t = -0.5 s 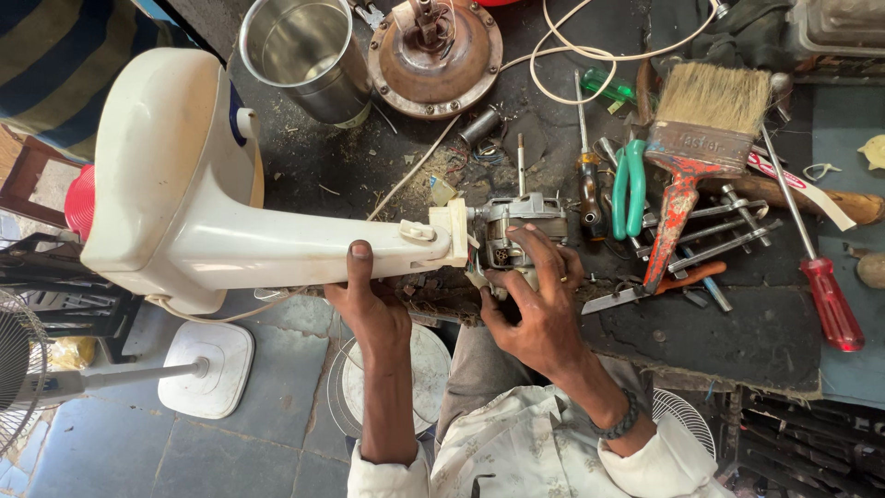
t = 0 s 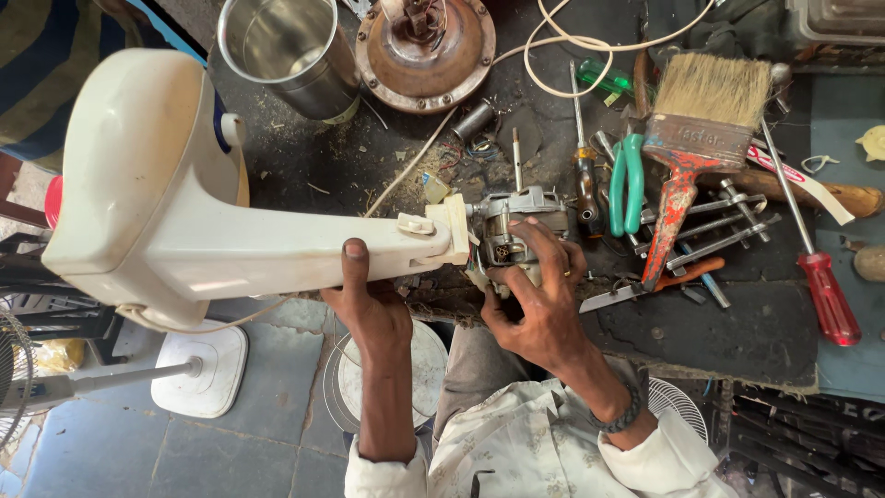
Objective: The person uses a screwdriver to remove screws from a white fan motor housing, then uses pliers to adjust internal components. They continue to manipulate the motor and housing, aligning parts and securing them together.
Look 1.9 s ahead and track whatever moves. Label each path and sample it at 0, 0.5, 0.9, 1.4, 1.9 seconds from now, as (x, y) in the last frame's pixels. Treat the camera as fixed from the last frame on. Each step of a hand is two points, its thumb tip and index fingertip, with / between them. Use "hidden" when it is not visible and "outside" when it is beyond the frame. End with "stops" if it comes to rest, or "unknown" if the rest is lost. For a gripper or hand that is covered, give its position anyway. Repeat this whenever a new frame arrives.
white fan housing with attached motor: (256, 249) (275, 266) (280, 267) (279, 274) (279, 277)
left hand: (351, 249)/(337, 236) (350, 269)/(372, 257) (391, 272)/(423, 276) (487, 297)/(471, 286) (496, 303)/(492, 289)
right hand: (489, 295)/(493, 277) (493, 293)/(497, 281) (500, 299)/(499, 276) (635, 279)/(635, 265) (593, 298)/(599, 279)

